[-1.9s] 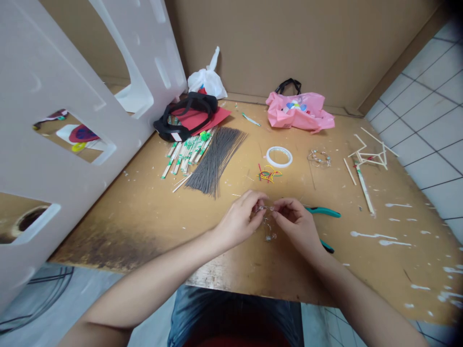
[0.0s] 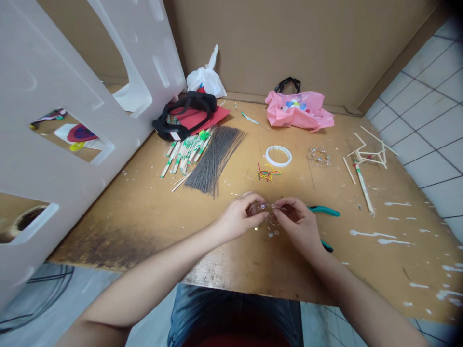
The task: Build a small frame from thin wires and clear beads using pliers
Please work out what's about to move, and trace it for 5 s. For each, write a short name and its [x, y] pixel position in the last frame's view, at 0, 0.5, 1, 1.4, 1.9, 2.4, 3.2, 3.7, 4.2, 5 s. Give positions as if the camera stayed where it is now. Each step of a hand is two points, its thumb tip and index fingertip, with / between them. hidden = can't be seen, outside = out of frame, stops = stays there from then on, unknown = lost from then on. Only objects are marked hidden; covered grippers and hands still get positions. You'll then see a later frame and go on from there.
wire frame with clear beads: [268, 219] [263, 214] [265, 212] [266, 213] [267, 218] [263, 217] [262, 211] [265, 210] [267, 209] [264, 204]
left hand: [267, 214]/[264, 208] [262, 208]/[261, 208] [267, 206]/[261, 204] [267, 205]/[262, 204] [265, 210]/[262, 209] [266, 215]/[263, 208] [252, 208]/[257, 204] [260, 207]/[264, 202] [262, 203]/[263, 195] [262, 201]/[258, 198]
right hand: [273, 210]/[277, 206] [267, 217]/[265, 210] [273, 211]/[269, 206] [272, 215]/[272, 210] [276, 215]/[270, 212] [268, 219]/[268, 220] [271, 212]/[267, 208] [272, 207]/[264, 201] [277, 203]/[267, 199] [275, 206]/[269, 195]

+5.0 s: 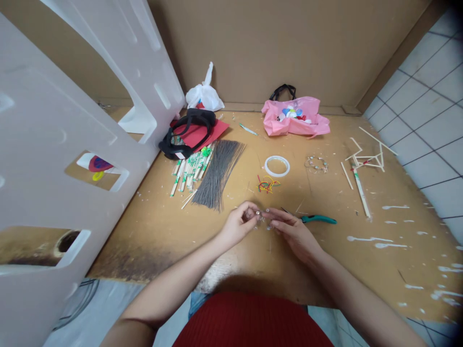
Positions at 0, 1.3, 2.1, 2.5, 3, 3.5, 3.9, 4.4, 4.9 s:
wire frame with clear beads: [263, 220] [259, 228] [253, 223] stops
short thin wire piece: hidden hidden hidden [269, 173] [260, 202] [271, 199] [276, 191] stops
left hand: [261, 217]/[258, 213] [252, 212]/[252, 214] [244, 203]/[247, 203] [246, 202]/[251, 200] [256, 209]/[256, 214] [274, 200]/[269, 199] [278, 191]/[272, 191] [275, 189]/[270, 189] [280, 193]/[273, 194]
right hand: [272, 222]/[268, 210] [265, 229]/[262, 221] [270, 163]/[275, 159] [270, 176]/[270, 177] [264, 209]/[262, 213] [274, 204]/[273, 196] [276, 197]/[277, 195] [279, 192]/[278, 191] [278, 193]/[278, 196]

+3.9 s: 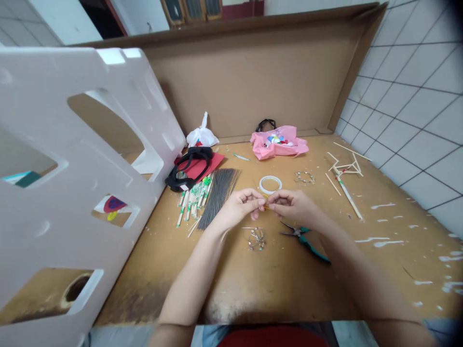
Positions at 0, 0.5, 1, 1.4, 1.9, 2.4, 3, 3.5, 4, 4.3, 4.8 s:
green-handled pliers: [302, 237] [302, 237] [302, 237] [302, 237] [302, 237] [302, 236] [317, 217] [310, 218] [309, 220] [307, 222] [309, 227]
short thin wire piece: [266, 202] [266, 201] [267, 203] [265, 201] [266, 206] [266, 206] [267, 206] [268, 218] [268, 220] [268, 221] [271, 225]
left hand: [267, 201]/[264, 203] [265, 200]/[261, 202] [270, 203]/[265, 206] [265, 200]/[263, 203] [269, 204]/[265, 205] [268, 204]/[265, 207] [269, 205]/[265, 208] [268, 216]/[263, 217] [268, 219]/[264, 220] [268, 222]/[264, 222] [272, 225]/[268, 228]
right hand: [267, 207]/[268, 206] [269, 202]/[269, 203] [269, 205]/[270, 207] [267, 202]/[268, 205] [272, 211]/[269, 211] [313, 250]/[301, 227] [323, 226]/[306, 222] [318, 221]/[310, 208] [316, 222]/[310, 209] [315, 223]/[308, 210] [331, 239]/[326, 238]

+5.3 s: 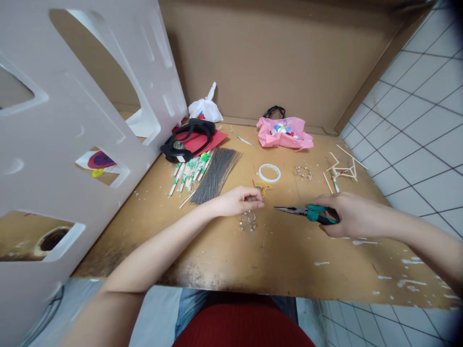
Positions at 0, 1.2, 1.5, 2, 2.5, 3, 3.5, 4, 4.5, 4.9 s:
wire frame with clear beads: [247, 222] [247, 222] [247, 222] [247, 222] [247, 222] [247, 222] [247, 222] [252, 201] [260, 199] [262, 196]
green-handled pliers: [312, 212] [298, 209] [298, 213] [288, 221] [291, 218] stops
short thin wire piece: [265, 205] [262, 203] [265, 203] [249, 194] [254, 208] [253, 203] [260, 188] [261, 195] [267, 192] [268, 190]
left hand: [267, 206]/[259, 209] [268, 201]/[256, 203] [269, 201]/[259, 207] [250, 194]/[245, 200] [255, 209]/[250, 213] [253, 207]/[250, 208] [238, 211]/[239, 209] [248, 189]/[245, 190] [266, 186]/[262, 186] [261, 190]/[263, 189]
right hand: [329, 224]/[318, 218] [309, 210]/[299, 198] [311, 220]/[304, 212] [297, 231]/[285, 213] [292, 219]/[285, 210] [255, 205]/[255, 207] [264, 190]/[264, 195] [264, 200]/[264, 205] [269, 194]/[266, 200] [271, 193]/[268, 200]

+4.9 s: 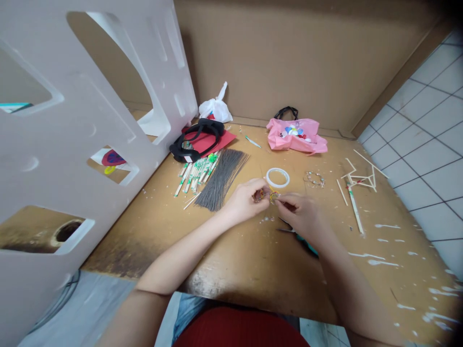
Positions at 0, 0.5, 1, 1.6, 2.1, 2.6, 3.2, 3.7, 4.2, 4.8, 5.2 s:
left hand: [266, 199]/[269, 198] [264, 196]/[270, 197] [259, 195]/[264, 194] [259, 198]/[264, 197] [260, 200]/[269, 196] [268, 205]/[273, 199] [267, 188]/[264, 190] [269, 189]/[264, 192] [264, 187]/[265, 187] [260, 194]/[260, 197] [258, 196]/[260, 199]
right hand: [278, 203]/[274, 209] [277, 203]/[271, 207] [283, 197]/[276, 197] [277, 205]/[266, 200] [275, 206]/[265, 203] [279, 197]/[274, 199] [277, 195]/[273, 186] [275, 195]/[272, 190] [274, 195]/[270, 194] [271, 199]/[267, 198] [270, 200]/[266, 199]

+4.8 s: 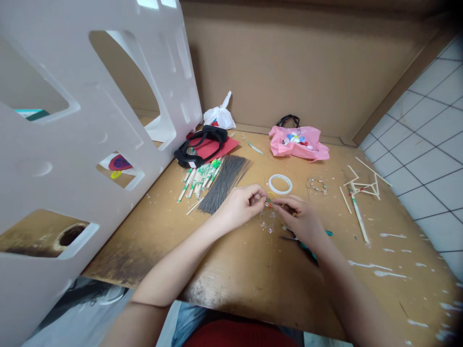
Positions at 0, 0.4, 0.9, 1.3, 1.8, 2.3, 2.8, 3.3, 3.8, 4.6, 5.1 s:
wire frame with clear beads: [268, 216] [269, 216] [268, 215] [267, 215] [266, 221] [255, 217] [263, 233] [262, 238] [264, 239] [265, 239] [266, 231]
green-handled pliers: [304, 246] [304, 246] [304, 246] [304, 246] [304, 246] [307, 241] [330, 240] [320, 238] [320, 240] [317, 244] [327, 233]
left hand: [264, 201]/[265, 204] [262, 203]/[264, 206] [273, 196]/[267, 202] [268, 188]/[271, 195] [269, 190]/[275, 195] [263, 189]/[265, 196] [273, 203]/[276, 209] [276, 208]/[280, 214] [279, 211]/[282, 217] [276, 206]/[280, 213] [275, 201]/[279, 207]
right hand: [275, 206]/[270, 205] [274, 207]/[270, 206] [274, 207]/[272, 205] [275, 206]/[274, 204] [287, 217]/[282, 208] [317, 253]/[307, 234] [338, 247]/[322, 225] [329, 243]/[319, 222] [329, 243]/[320, 224] [332, 250]/[313, 233] [342, 238]/[325, 220]

